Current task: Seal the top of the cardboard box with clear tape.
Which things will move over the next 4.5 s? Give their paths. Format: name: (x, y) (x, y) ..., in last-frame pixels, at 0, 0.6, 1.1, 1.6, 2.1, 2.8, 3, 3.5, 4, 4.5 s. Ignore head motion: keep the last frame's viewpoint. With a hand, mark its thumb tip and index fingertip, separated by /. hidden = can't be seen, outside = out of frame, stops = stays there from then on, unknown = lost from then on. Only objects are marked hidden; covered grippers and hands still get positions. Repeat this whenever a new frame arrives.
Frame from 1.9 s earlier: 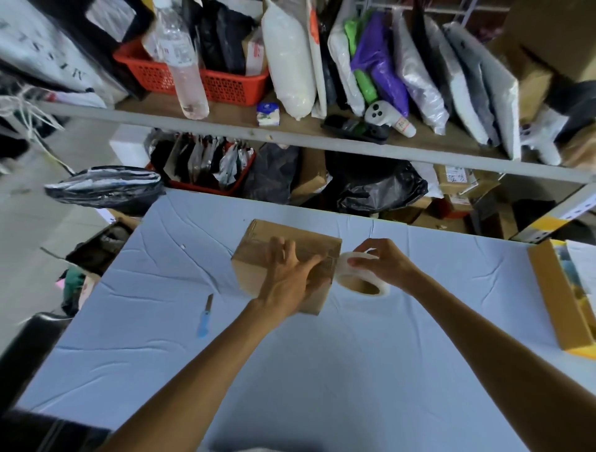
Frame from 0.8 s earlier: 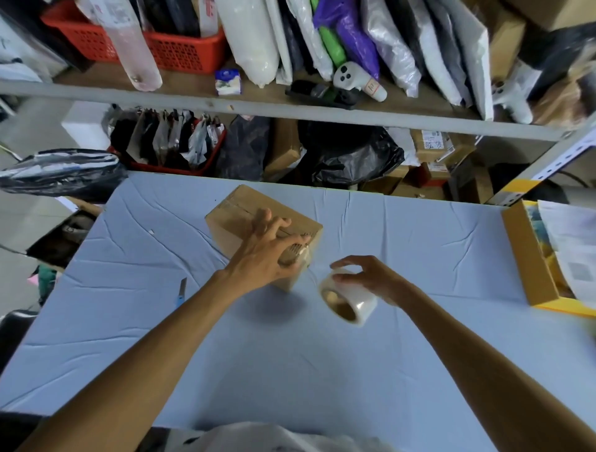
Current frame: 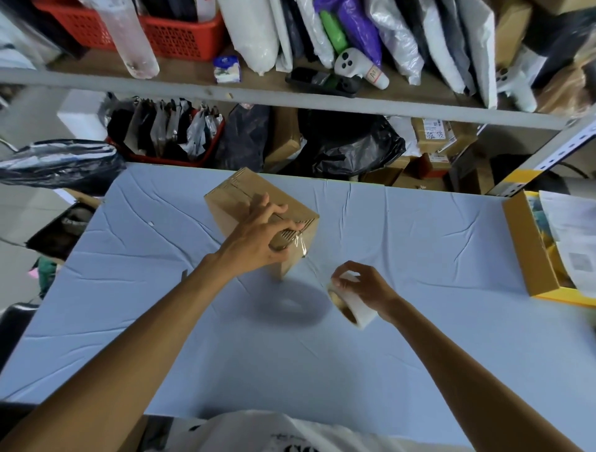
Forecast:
roll of clear tape: (353, 302) (339, 304) (347, 304) (347, 301) (352, 299) (353, 299) (354, 299) (355, 297) (363, 295) (372, 278)
small blue-handled knife: (184, 276) (184, 276) (204, 281) (219, 285) (285, 281) (303, 247) (303, 244) (306, 247) (310, 260) (309, 258)
left hand: (287, 250)/(298, 225) (290, 246)/(299, 213) (189, 288)/(175, 279) (219, 296)/(217, 292) (301, 274)/(294, 281) (311, 243)/(304, 245) (309, 242)/(303, 246) (305, 251)/(304, 253) (309, 262)/(308, 266) (312, 262)/(311, 263)
right hand: (334, 282)/(335, 282) (323, 284)/(325, 286) (329, 283)/(331, 284) (327, 281)/(330, 283) (331, 281)/(334, 282) (331, 281)/(332, 281) (332, 281)/(334, 281) (332, 279)/(333, 279) (338, 276)/(340, 276) (342, 262)/(345, 266)

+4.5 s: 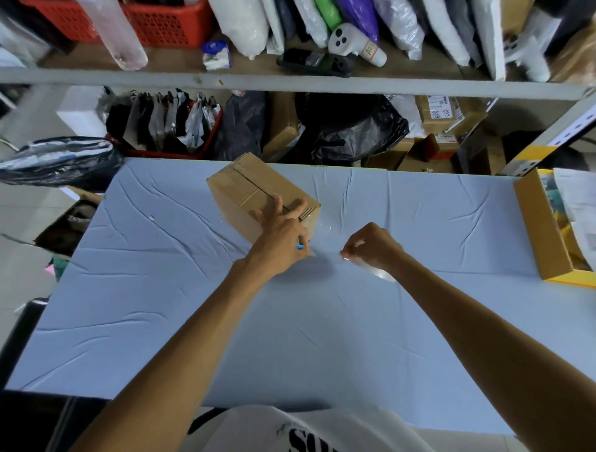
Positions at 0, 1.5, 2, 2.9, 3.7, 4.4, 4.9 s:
roll of clear tape: (371, 266) (375, 292) (354, 293) (342, 281) (337, 284) stops
small blue-handled knife: (302, 247) (303, 246) (297, 246) (297, 247) (269, 294) (261, 298) (261, 298)
left hand: (308, 251)/(306, 253) (307, 250)/(308, 250) (304, 250)/(303, 250) (303, 248)/(301, 249) (280, 294)/(267, 291) (305, 229)/(302, 195) (301, 228)/(302, 197)
right hand: (339, 251)/(343, 254) (347, 280)/(347, 285) (337, 293)/(339, 296) (323, 286)/(324, 253) (333, 313)/(330, 263) (305, 236)/(309, 230) (297, 228)/(315, 230)

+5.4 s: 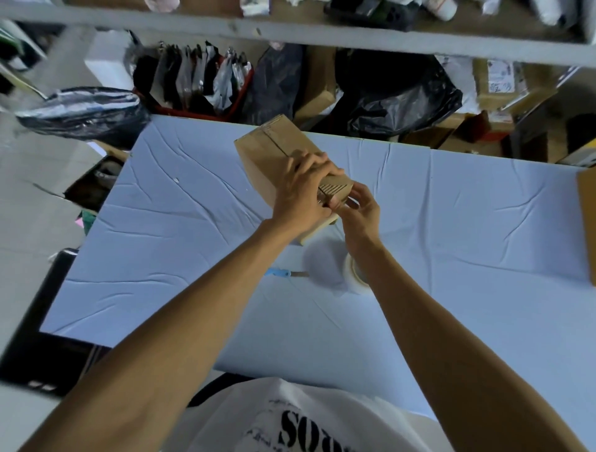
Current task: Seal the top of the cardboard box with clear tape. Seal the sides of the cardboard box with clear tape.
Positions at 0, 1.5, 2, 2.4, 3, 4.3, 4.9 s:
brown cardboard box: (292, 175) (259, 217) (253, 214) stops
roll of clear tape: (365, 270) (372, 267) (371, 255) (374, 188) (373, 160) (380, 221) (355, 253)
left hand: (332, 206)/(338, 173) (302, 247)/(306, 174) (301, 239)/(292, 163) (334, 216)/(321, 153) (338, 176)/(340, 167) (326, 149)/(319, 124) (306, 154)/(303, 120)
right hand: (326, 202)/(338, 187) (369, 296)/(363, 263) (360, 273)/(358, 255) (375, 214)/(378, 205) (363, 189)/(373, 182) (348, 204)/(383, 206) (341, 229)/(368, 233)

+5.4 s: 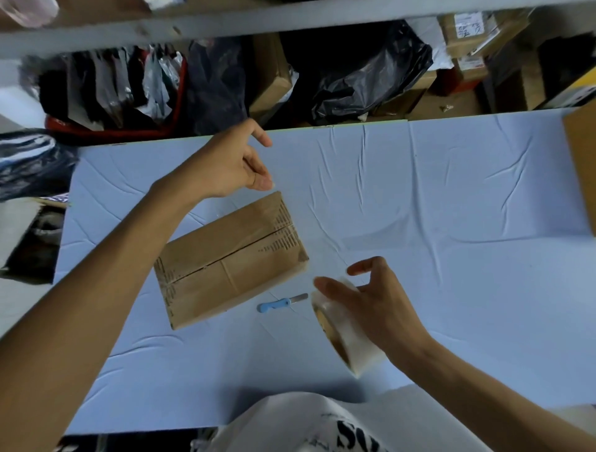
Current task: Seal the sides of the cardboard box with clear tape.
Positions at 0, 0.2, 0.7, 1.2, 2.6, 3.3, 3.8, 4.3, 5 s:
brown cardboard box: (230, 260) (230, 260) (230, 260) (239, 256) (236, 254) (234, 259) (234, 224) (239, 221) (239, 223)
roll of clear tape: (347, 328) (348, 325) (350, 319) (350, 310) (349, 308) (355, 304) (346, 267) (350, 274) (353, 272)
left hand: (276, 187)/(272, 148) (275, 188)/(273, 151) (278, 192)/(277, 154) (280, 186)/(270, 136) (288, 219)/(301, 197) (292, 266)/(298, 206) (288, 233)/(295, 173) (294, 234)/(310, 195) (306, 210)/(321, 211)
right hand: (318, 271)/(349, 267) (320, 270)/(351, 266) (321, 270)/(352, 264) (320, 266)/(352, 258) (314, 267)/(349, 256) (319, 266)/(353, 249) (325, 223)/(350, 219) (330, 229)/(350, 228) (341, 253)/(348, 229)

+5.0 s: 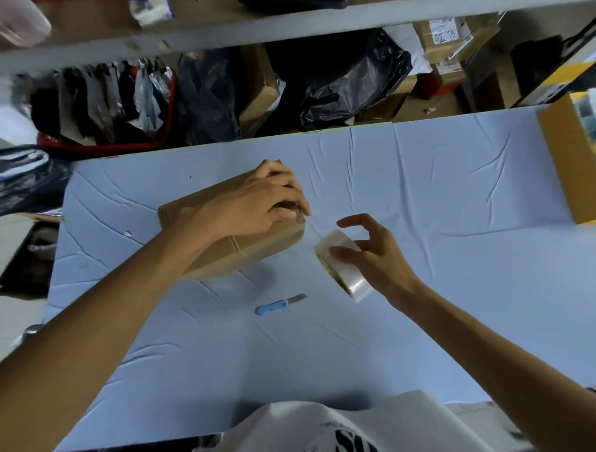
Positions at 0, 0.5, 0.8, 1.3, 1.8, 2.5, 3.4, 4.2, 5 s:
roll of clear tape: (346, 267) (361, 292) (361, 282) (365, 282) (360, 257) (378, 261) (361, 256) (364, 263) (363, 270)
small blue-handled knife: (280, 304) (280, 304) (280, 304) (280, 304) (280, 304) (280, 304) (280, 304) (289, 303) (299, 225)
left hand: (298, 208)/(312, 209) (301, 210)/(309, 209) (309, 209)/(312, 209) (306, 227)/(313, 212) (300, 199)/(308, 177) (312, 195)/(316, 189) (295, 202)/(299, 187) (299, 307)/(294, 292) (313, 219)/(309, 218)
right hand: (333, 248)/(339, 225) (324, 256)/(341, 240) (330, 251)/(337, 248) (339, 253)/(342, 244) (331, 223)/(335, 217) (347, 232)/(352, 221) (335, 223)/(334, 216) (341, 239)/(337, 226) (341, 245)/(336, 231)

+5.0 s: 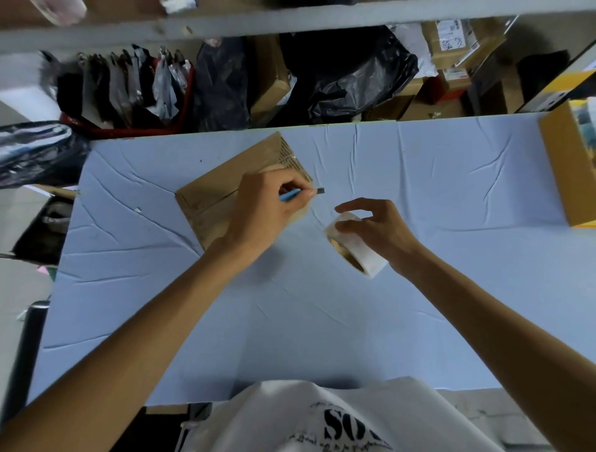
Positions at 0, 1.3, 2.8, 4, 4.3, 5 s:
roll of clear tape: (357, 246) (361, 244) (369, 256) (363, 265) stops
small blue-handled knife: (299, 194) (310, 197) (301, 202) (291, 277) stops
left hand: (312, 191)/(309, 191) (308, 194)/(306, 190) (301, 203)/(300, 205) (297, 182)/(289, 183) (309, 183)/(299, 164) (302, 188)/(295, 172)
right hand: (338, 222)/(334, 209) (341, 219)/(336, 207) (351, 259)/(364, 228) (332, 171)/(324, 192) (314, 191)/(314, 185) (313, 197)/(320, 186)

